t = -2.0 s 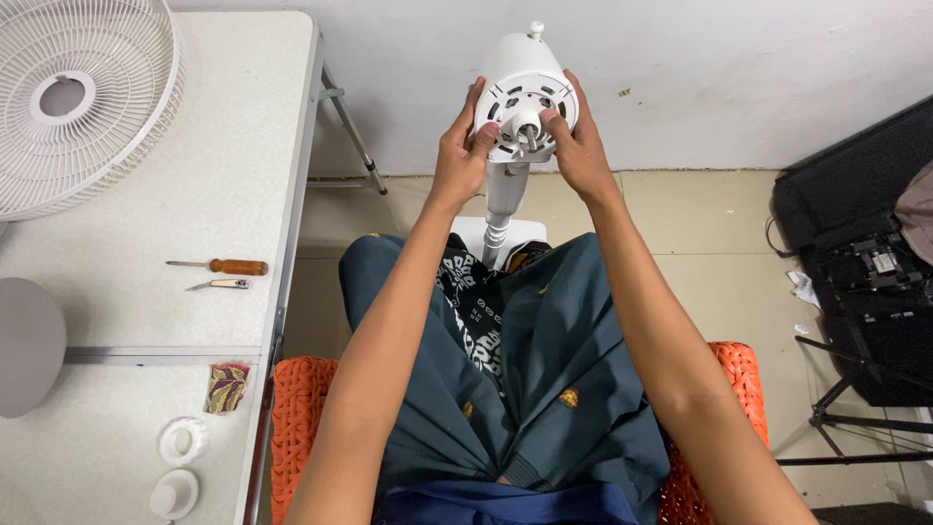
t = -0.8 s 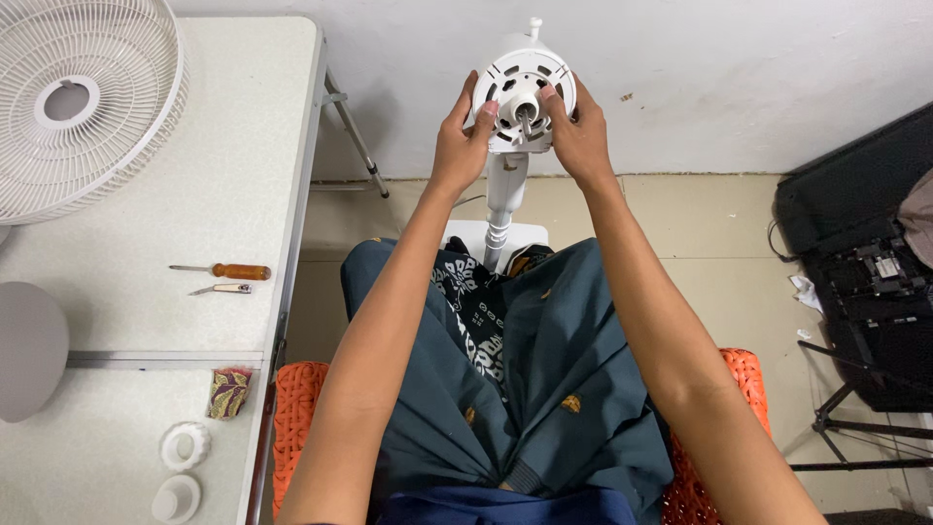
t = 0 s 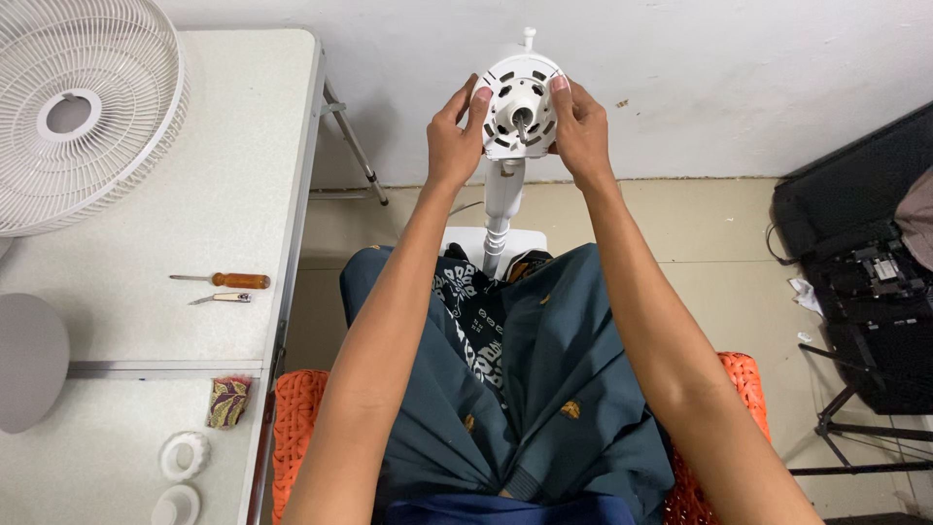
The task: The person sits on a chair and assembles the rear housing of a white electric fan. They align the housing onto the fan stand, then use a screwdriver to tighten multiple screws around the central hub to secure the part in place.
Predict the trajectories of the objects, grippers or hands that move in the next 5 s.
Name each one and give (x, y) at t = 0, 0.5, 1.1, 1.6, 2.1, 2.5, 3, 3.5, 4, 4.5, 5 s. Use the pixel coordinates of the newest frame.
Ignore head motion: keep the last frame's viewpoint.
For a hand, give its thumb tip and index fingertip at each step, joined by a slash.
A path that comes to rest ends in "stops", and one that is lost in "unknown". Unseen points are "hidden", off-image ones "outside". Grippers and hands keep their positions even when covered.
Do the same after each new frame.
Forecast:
small metal screw: hidden hidden hidden hidden hidden hidden hidden outside outside outside (115, 494)
left hand: (487, 93)/(476, 78) (482, 89)/(473, 90) (487, 84)/(473, 75) (428, 138)/(431, 129) (379, 248)/(374, 214) (233, 315)/(227, 271) (136, 427)/(144, 373) outside outside outside (128, 489)/(146, 451)
right hand: (560, 79)/(547, 79) (553, 77)/(545, 89) (559, 70)/(549, 73) (567, 158)/(549, 171) (375, 231)/(370, 199) (234, 304)/(215, 271) (122, 407)/(139, 384) outside outside outside (131, 475)/(113, 477)

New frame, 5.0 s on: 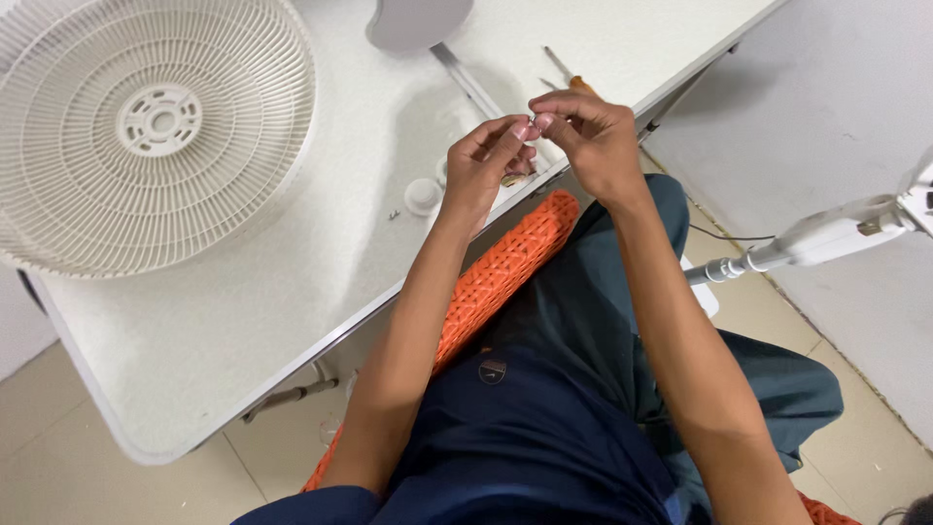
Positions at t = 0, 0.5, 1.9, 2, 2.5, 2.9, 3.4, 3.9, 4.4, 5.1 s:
orange-handled screwdriver: (571, 79) (571, 79) (829, 137) (899, 179) outside outside outside outside outside outside
small metal screw: (532, 121) (580, 130) hidden hidden hidden hidden hidden hidden outside outside
left hand: (518, 129)/(528, 122) (565, 138)/(570, 135) (774, 106)/(776, 100) (856, 129)/(858, 123) outside outside outside outside outside outside
right hand: (537, 123)/(531, 112) (589, 133)/(584, 121) (859, 176)/(848, 172) (930, 222)/(919, 218) outside outside outside outside outside outside

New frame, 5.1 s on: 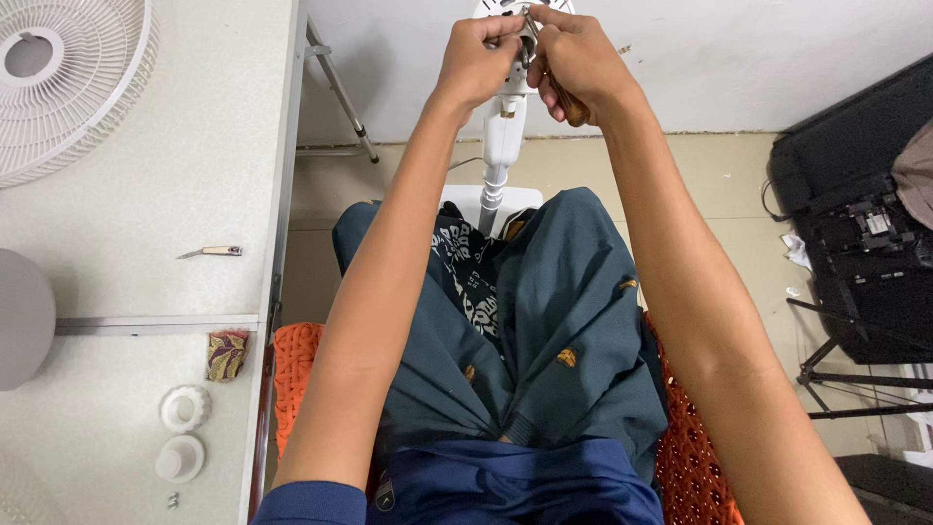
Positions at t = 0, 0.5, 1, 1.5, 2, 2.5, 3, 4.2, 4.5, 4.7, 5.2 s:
orange-handled screwdriver: (558, 85) (558, 65) (559, 53) (535, 51) (524, 50) (539, 48) (536, 52) (527, 52) (524, 50) (528, 62) (523, 64)
left hand: (516, 37)/(523, 22) (523, 30)/(534, 51) (520, 33)/(532, 45) (513, 46)/(531, 46) (523, 11)/(522, 36) (524, 25)/(538, 47) (518, 22)/(531, 49) (514, 23)/(530, 53) (525, 21)/(525, 41) (519, 31)/(534, 58) (523, 35)/(528, 50)
right hand: (551, 44)/(532, 2) (546, 26)/(530, 48) (545, 17)/(541, 39) (538, 14)/(541, 25) (529, 9)/(534, 30) (536, 11)/(543, 33) (533, 14)/(537, 38) (521, 21)/(530, 45) stops

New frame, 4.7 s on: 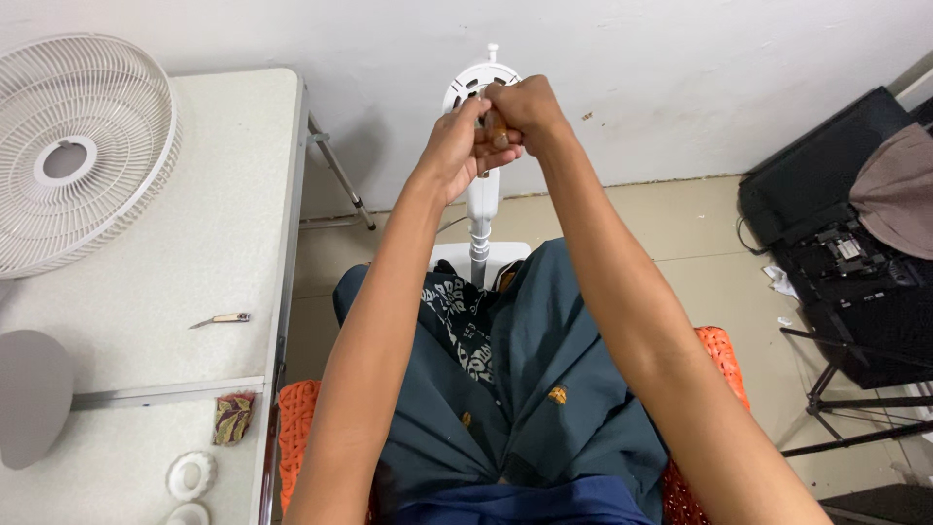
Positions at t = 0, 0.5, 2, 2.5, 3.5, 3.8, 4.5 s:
left hand: (484, 102)/(501, 122) (488, 105)/(495, 115) (489, 90)/(487, 117) (489, 95)/(492, 121) (490, 98)/(498, 114) (492, 94)/(474, 104) (493, 98)/(470, 108)

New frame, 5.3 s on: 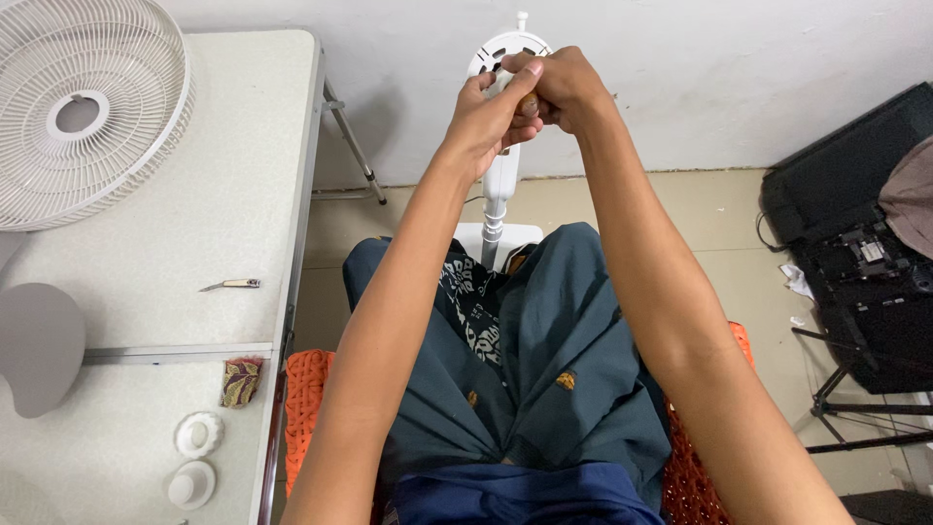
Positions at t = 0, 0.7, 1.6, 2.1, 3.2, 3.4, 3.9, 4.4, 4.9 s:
white round slotted fan motor housing: (509, 67) (509, 67) (509, 67) (509, 67) (509, 67) (509, 67) (513, 81) (528, 74) (536, 78)
orange-handled screwdriver: (528, 101) (525, 91) (517, 91) (521, 89) (526, 76) (524, 69) (549, 71) (552, 75) (564, 74)
left hand: (534, 68)/(495, 79) (523, 65)/(519, 74) (523, 60)/(489, 73) (524, 54)/(491, 62) (544, 92)/(534, 67) (534, 79)/(532, 54) (487, 80)/(477, 24) (540, 104)/(495, 29) (560, 107)/(501, 42)
right hand: (517, 62)/(524, 85) (523, 57)/(527, 81) (527, 55)/(527, 79) (529, 87)/(518, 65) (520, 76)/(520, 54) (520, 80)/(517, 47) (533, 72)/(549, 60) (550, 85)/(551, 73) (564, 96)/(570, 84)

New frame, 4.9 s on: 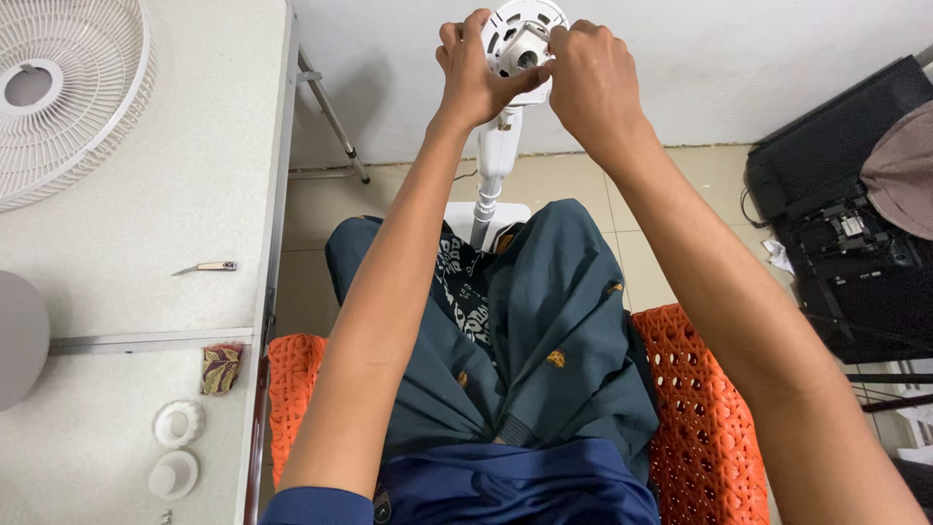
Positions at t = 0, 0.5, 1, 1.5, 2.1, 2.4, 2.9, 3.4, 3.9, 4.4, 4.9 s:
white round slotted fan motor housing: (522, 48) (521, 48) (510, 43) (514, 36) (511, 33) (504, 37) (500, 37) (510, 39) (527, 28) (516, 33) (509, 38)
orange-handled screwdriver: (551, 42) (541, 47) (539, 45) (529, 30) hidden hidden hidden (526, 32) hidden hidden hidden
left hand: (546, 80)/(484, 11) (539, 76)/(480, 14) (528, 71)/outside (533, 75)/(495, 1) (528, 76)/(496, 4) (529, 74)/(496, 3) (523, 74)/(486, 5) (526, 80)/(475, 15) (525, 73)/outside (516, 76)/outside (521, 83)/outside
right hand: (551, 66)/(557, 54) (540, 65)/(554, 65) (543, 65)/(550, 48) (544, 71)/(544, 73) (547, 76)/(543, 73) (540, 69)/(537, 68) (529, 69)/(529, 50) (540, 70)/(542, 61) (530, 76)/(527, 78) (528, 76)/(527, 66) (530, 68)/(533, 58)

